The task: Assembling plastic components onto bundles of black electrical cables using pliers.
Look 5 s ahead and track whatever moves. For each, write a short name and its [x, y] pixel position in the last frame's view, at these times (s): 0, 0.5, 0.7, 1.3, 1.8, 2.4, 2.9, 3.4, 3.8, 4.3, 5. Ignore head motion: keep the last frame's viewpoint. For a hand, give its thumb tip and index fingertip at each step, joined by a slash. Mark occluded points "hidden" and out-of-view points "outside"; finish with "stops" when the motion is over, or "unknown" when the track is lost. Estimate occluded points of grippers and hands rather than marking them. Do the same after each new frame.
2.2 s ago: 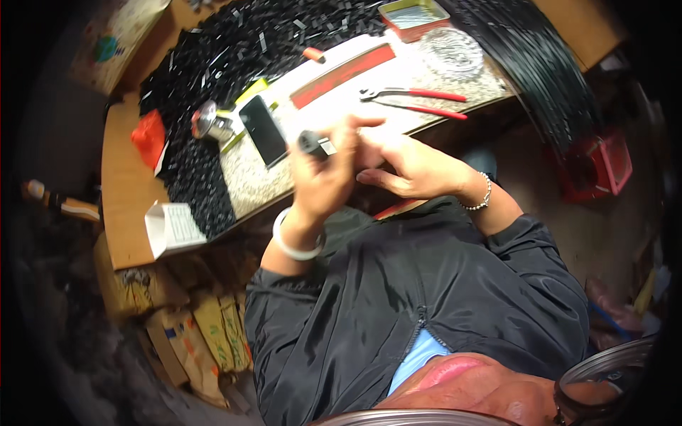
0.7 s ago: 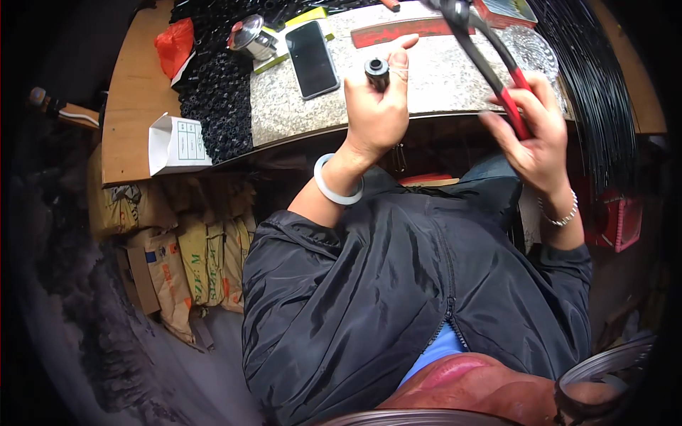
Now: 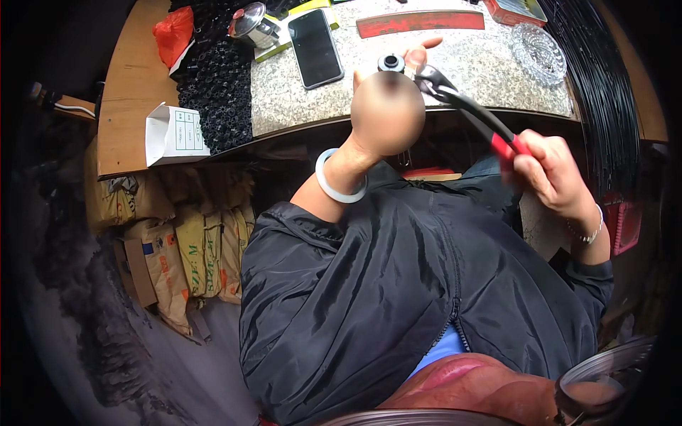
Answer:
red-handled pliers: [471, 112] [472, 148] [477, 131] [471, 123] [523, 54] [521, 37] [531, 30] [489, 147] [493, 192] [479, 198] [489, 61]
black rod bundle with plastic cap: [391, 68] [400, 82] [403, 87] [408, 89] [388, 88] [408, 94] [422, 99] [435, 106] [436, 102] [437, 105] [393, 75]
left hand: [423, 51]/[437, 42] [437, 67]/[454, 68] [441, 72]/[454, 63] [438, 74]/[453, 74] [427, 68]/[432, 52] [444, 73]/[449, 60] [456, 82]/[469, 74] [469, 92]/[482, 97] [472, 89]/[485, 90] [481, 108]/[485, 82] [432, 53]/[451, 39]
right hand: [513, 174]/[515, 162] [499, 220]/[481, 179] [509, 179]/[500, 141] [499, 162]/[479, 123] [536, 83]/[535, 76] [539, 54]/[535, 35] [540, 48]/[543, 44] [485, 101]/[494, 81] [475, 124]/[486, 102] [460, 131]/[471, 108] [499, 107]/[474, 79]

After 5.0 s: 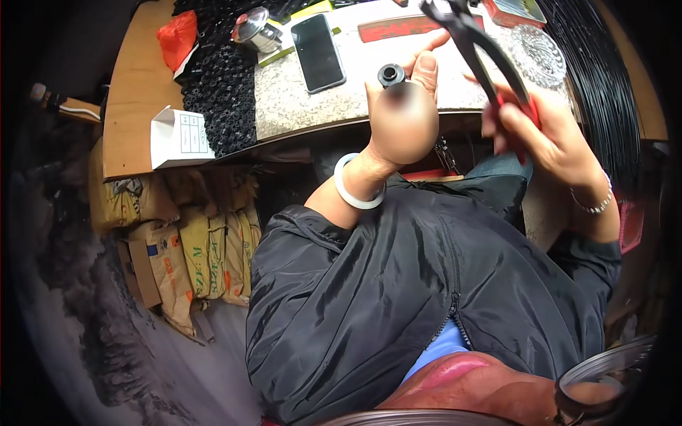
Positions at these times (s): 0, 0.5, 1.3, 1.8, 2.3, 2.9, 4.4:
red-handled pliers: [486, 64] [494, 108] [504, 104] [496, 83] [490, 70] stops
black rod bundle with plastic cap: [392, 79] [405, 73] [423, 65] [440, 63] [381, 138] hidden hidden
left hand: [430, 57]/[449, 43] [437, 66]/[436, 92] [459, 58]/[472, 50] [481, 51]/[493, 50] [358, 183]/[343, 155] [319, 245]/[296, 237] [552, 222]/[557, 216]
right hand: [497, 108]/[472, 81] [524, 149]/[517, 139] [540, 137]/[532, 105] [445, 161]/[445, 109] [603, 79]/[548, 8] [507, 109]/[497, 90] [549, 187]/[551, 173]

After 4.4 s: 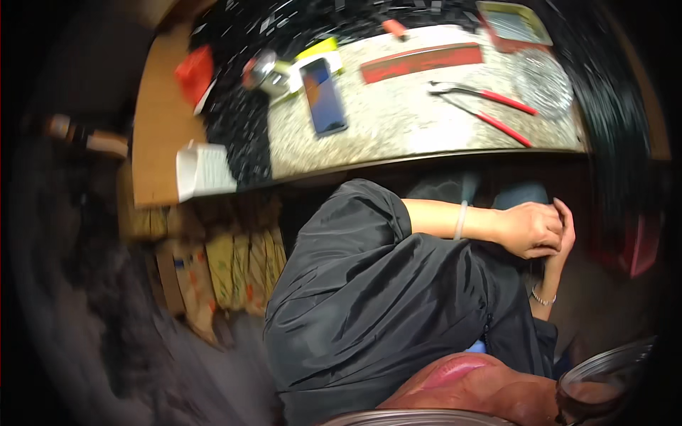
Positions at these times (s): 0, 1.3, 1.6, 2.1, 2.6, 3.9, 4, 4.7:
bundle of thin black rods: hidden hidden hidden hidden hidden [434, 55] [433, 56] [388, 61]
left hand: [549, 255]/[554, 249] [511, 271]/[518, 264] [499, 223]/[506, 218] [471, 203]/[478, 195] [448, 209]/[456, 200] [440, 47]/[450, 18] [440, 49]/[450, 21] [394, 32]/[408, 18]
right hand: [552, 214]/[555, 199] [571, 270]/[581, 263] [626, 87]/[633, 82] [619, 73]/[623, 74] unknown

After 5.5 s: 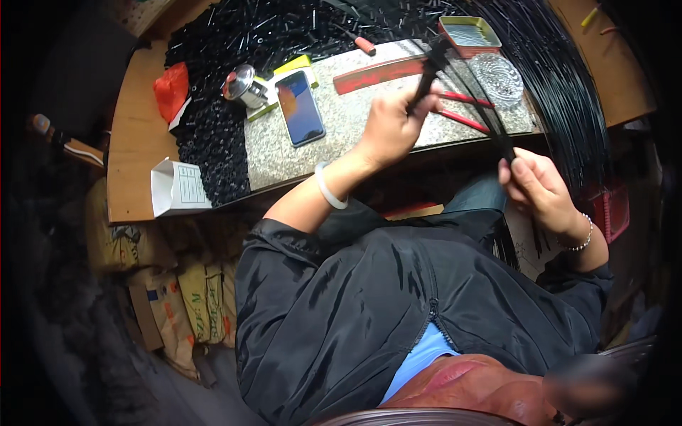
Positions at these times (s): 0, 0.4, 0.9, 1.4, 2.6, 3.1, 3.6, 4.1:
red-handled pliers: [454, 108] [454, 108] [454, 108] [456, 99] [466, 100] stops
bundle of thin black rods: [460, 85] [403, 107] [386, 122] [410, 159] [411, 162] stops
left hand: [432, 103]/[437, 95] [349, 63]/[346, 42] [414, 145]/[424, 136] [405, 163]/[441, 151] [412, 159]/[442, 149] stops
right hand: [512, 163]/[501, 183] [441, 163]/[440, 167] [431, 162]/[433, 156] [465, 110]/[472, 94] [391, 89]/[396, 83] [386, 90]/[394, 91] [396, 88]/[396, 87] [453, 37]/[457, 33]

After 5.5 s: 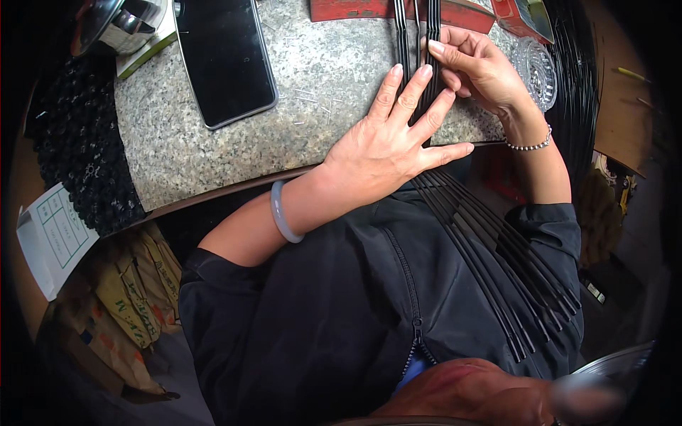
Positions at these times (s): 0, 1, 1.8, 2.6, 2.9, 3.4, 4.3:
right hand: [431, 43]/[439, 60] [436, 49]/[435, 57] [456, 60]/[438, 43] [422, 45]/[425, 53] [443, 48]/[448, 56] [418, 42]/[422, 46] [448, 51]/[445, 51]

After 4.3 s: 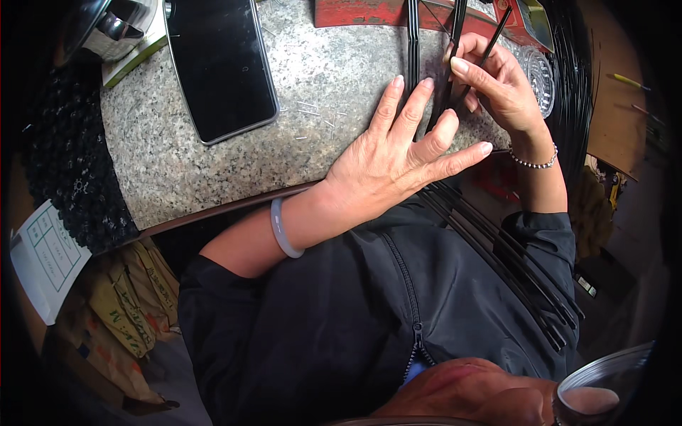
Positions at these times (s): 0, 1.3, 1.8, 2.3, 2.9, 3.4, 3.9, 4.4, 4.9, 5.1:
bundle of thin black rods: [432, 186] [413, 157] [409, 150] [386, 142] [378, 147] [361, 157] [416, 168] [430, 182] [437, 181] [438, 184]
small bunch of thin black rods: [490, 45] [572, 151] [563, 254] [549, 298] [458, 193] hidden hidden hidden hidden hidden
left hand: [423, 159]/[487, 149] [407, 167]/[447, 132] [402, 160]/[450, 131] [394, 150]/[436, 122] [385, 148]/[420, 116] [387, 153]/[415, 117] [422, 170]/[445, 140] [427, 167]/[446, 138] stops
right hand: [454, 62]/[449, 61] [645, 127]/[636, 131] unknown

